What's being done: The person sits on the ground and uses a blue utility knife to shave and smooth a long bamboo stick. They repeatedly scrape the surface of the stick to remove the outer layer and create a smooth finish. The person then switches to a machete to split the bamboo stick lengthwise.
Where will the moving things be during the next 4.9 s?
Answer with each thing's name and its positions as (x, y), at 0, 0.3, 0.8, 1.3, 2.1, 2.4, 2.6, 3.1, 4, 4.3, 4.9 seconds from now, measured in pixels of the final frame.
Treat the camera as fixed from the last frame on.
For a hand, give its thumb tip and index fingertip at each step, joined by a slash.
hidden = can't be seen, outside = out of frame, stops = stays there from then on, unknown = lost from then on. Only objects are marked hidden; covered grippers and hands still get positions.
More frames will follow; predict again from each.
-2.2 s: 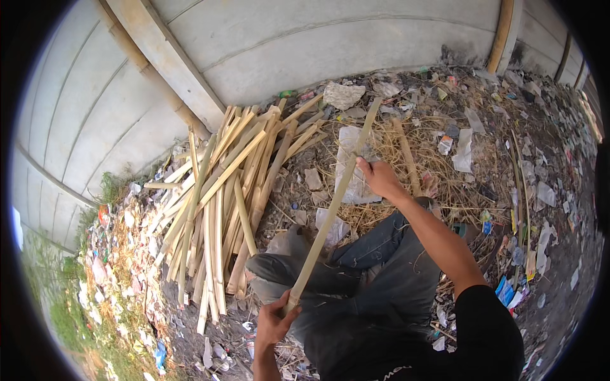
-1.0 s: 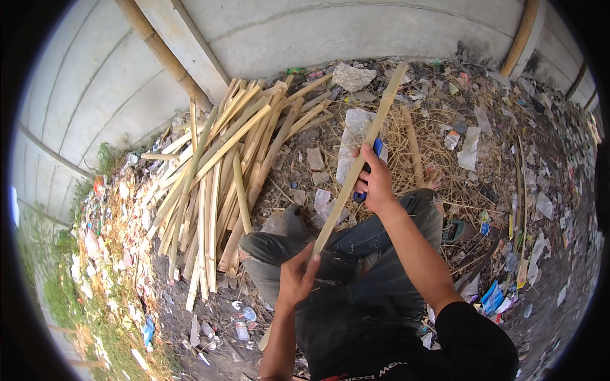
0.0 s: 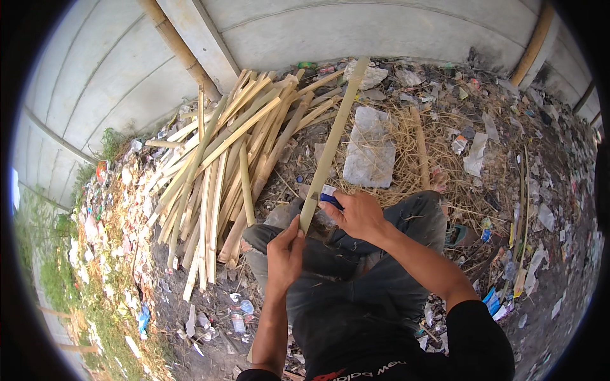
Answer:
long bamboo strip: (321, 174) (322, 194) (331, 210) (358, 190) (332, 176) (333, 181) (336, 184) (327, 168) (327, 156) (325, 149) (331, 155)
blue utility knife: (330, 199) (343, 181) (372, 160) (400, 147) (360, 141) (358, 160) (365, 142) (332, 193) (329, 197) (320, 220) (330, 202)
left hand: (301, 232)/(298, 216) (301, 253)/(298, 236) (304, 261)/(304, 245) (302, 286)/(293, 262) (297, 281)/(287, 265) (295, 286)/(290, 267) (299, 288)/(296, 272) (297, 275)/(292, 256) (304, 270)/(305, 257) (308, 260)/(309, 246) (309, 256)/(300, 240)
right hand: (322, 207)/(338, 203) (337, 184)/(351, 189) (360, 161)/(362, 165) (395, 125)/(384, 136) (358, 143)/(366, 159) (350, 161)/(360, 176) (357, 152)/(367, 170) (328, 188)/(344, 197) (318, 195)/(333, 207) (312, 216)/(323, 222) (321, 203)/(332, 215)

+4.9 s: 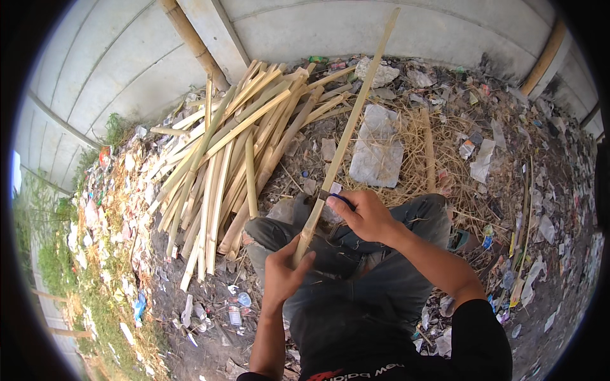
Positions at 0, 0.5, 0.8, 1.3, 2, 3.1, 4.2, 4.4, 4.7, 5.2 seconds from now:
long bamboo strip: (341, 151) (345, 153) (345, 147) (344, 139) (335, 135) (339, 164) (326, 165) (329, 167) (327, 169) (353, 151)
blue utility knife: (338, 199) (341, 203) (351, 178) (341, 196) (331, 206) (327, 217) (322, 219) (323, 223) (347, 194) (376, 158)
left hand: (312, 252)/(304, 236) (313, 254)/(301, 238) (314, 255)/(300, 239) (310, 250)/(299, 233) (310, 249)/(297, 232) (312, 248)/(296, 228) (313, 238)/(293, 222) (311, 243)/(293, 227) (307, 247)/(291, 232) (306, 268)/(302, 252)
right hand: (330, 199)/(339, 212) (337, 197)/(351, 207) (342, 179)/(355, 192) (331, 198)/(344, 205) (325, 201)/(337, 209) (314, 224)/(324, 223) (309, 224)/(318, 222) (310, 230)/(319, 230) (321, 208)/(334, 206) (351, 155)/(351, 157)

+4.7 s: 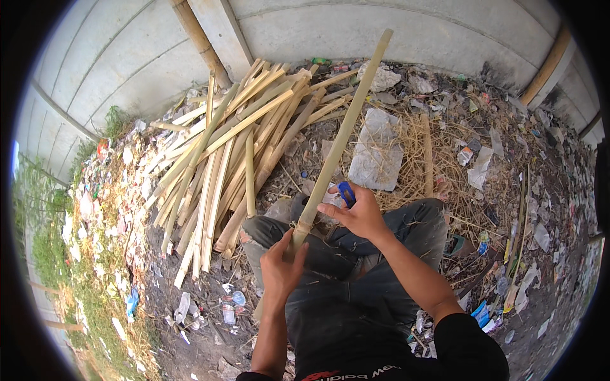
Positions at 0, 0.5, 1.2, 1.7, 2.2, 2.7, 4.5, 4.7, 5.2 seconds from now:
long bamboo strip: (328, 170) (355, 152) (359, 146) (345, 141) (338, 166) (335, 173) (348, 180) (346, 177) (316, 199)
blue utility knife: (347, 194) (377, 160) (361, 165) (331, 202) (331, 209) (336, 198) (392, 143) (376, 157) (325, 219)
left hand: (306, 247)/(290, 231) (304, 267)/(300, 251) (302, 277)/(311, 268) (313, 244)/(311, 227) (302, 243)/(302, 233) (299, 245)/(297, 236) (292, 259)/(290, 244) (294, 255)/(293, 241) (305, 233)/(303, 229)
right hand: (322, 207)/(334, 207) (353, 156)/(353, 158) (336, 177)/(344, 180) (310, 207)/(323, 217) (327, 213)/(343, 210) (328, 207)/(341, 198) (374, 142)/(369, 153) (357, 157)/(355, 172) (317, 228)/(334, 223)

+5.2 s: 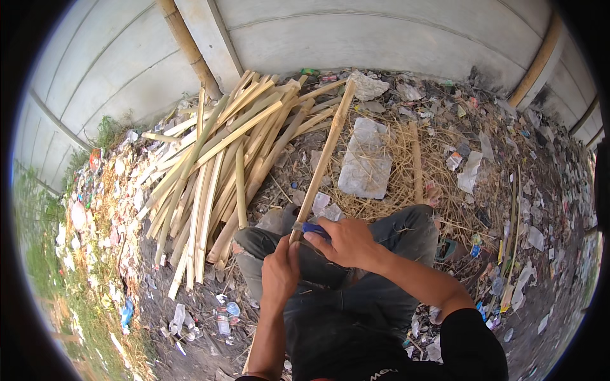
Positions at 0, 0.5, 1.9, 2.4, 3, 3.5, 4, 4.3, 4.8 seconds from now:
long bamboo strip: (305, 210) (305, 219) (295, 232) (295, 230) (295, 238) (304, 238) (315, 228) (341, 208) (343, 180)
blue utility knife: (315, 230) (310, 239) (321, 203) (314, 225) (348, 171) (382, 151) (331, 210) (374, 168) (349, 194)
left hand: (295, 244)/(294, 240) (297, 249)/(296, 254) (291, 251)/(285, 240) (291, 254)/(286, 237) (291, 260)/(280, 246) (294, 265)/(288, 252) (309, 254)/(299, 239) (303, 284)/(300, 271) (309, 276)/(305, 264)
right hand: (307, 238)/(323, 233) (308, 242)/(325, 234) (315, 206)/(334, 211) (308, 228)/(329, 229) (333, 184)/(348, 194) (368, 153)/(377, 160) (314, 211)/(315, 218) (362, 163)/(360, 177) (328, 199)/(327, 201)

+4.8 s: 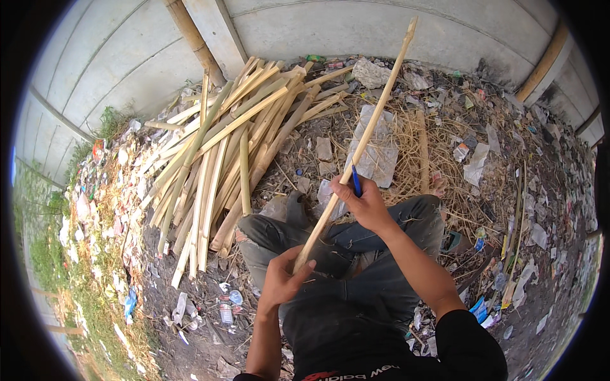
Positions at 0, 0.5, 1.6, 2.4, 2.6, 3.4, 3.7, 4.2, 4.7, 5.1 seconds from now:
long bamboo strip: (351, 167) (336, 164) (341, 162) (336, 166) (330, 181) (350, 195) (337, 174) (331, 176) (330, 176) (354, 166)
blue utility knife: (356, 182) (320, 240) (336, 199) (322, 224) (361, 157) (401, 128) (338, 188) (313, 254) (317, 247) (353, 200)
left hand: (314, 265)/(310, 252) (312, 250)/(308, 237) (308, 257)/(308, 242) (296, 274)/(298, 257) (284, 284)/(287, 268) (283, 298)/(288, 283) (294, 283)/(298, 266) (303, 266)/(310, 264) (308, 261)/(313, 254) (313, 268)/(321, 260)
right hand: (335, 186)/(334, 188) (313, 250)/(327, 241) (327, 213)/(346, 211) (323, 217)/(342, 213) (351, 163)/(368, 172) (389, 125)/(383, 144) (320, 198)/(332, 199) (307, 265)/(328, 252) (315, 246)/(337, 243) (342, 197)/(356, 205)

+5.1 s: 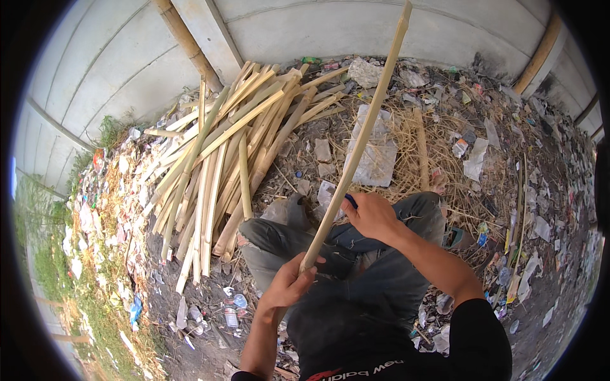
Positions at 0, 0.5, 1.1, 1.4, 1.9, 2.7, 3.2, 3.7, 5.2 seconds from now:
long bamboo strip: (351, 167) (331, 164) (357, 211) (354, 187) (344, 164) (336, 167) (333, 158) (335, 162) (342, 212)
blue utility knife: (351, 200) (319, 235) (369, 166) (394, 128) (325, 229) (329, 227) (318, 244) (323, 236) (411, 131)
left hand: (314, 270)/(321, 261) (308, 256)/(312, 248) (306, 303)/(309, 295) (299, 286)/(297, 276) (312, 260)/(301, 248) (308, 261)/(295, 247) (308, 256)/(296, 242) (306, 258)/(296, 245) (277, 306)/(278, 293)
right hand: (340, 198)/(355, 205) (312, 246)/(333, 242) (411, 110)/(414, 134) (380, 131)/(374, 147) (313, 238)/(321, 229) (324, 237)/(341, 233) (316, 244)/(334, 239) (321, 227)/(338, 222) (403, 133)/(414, 135)

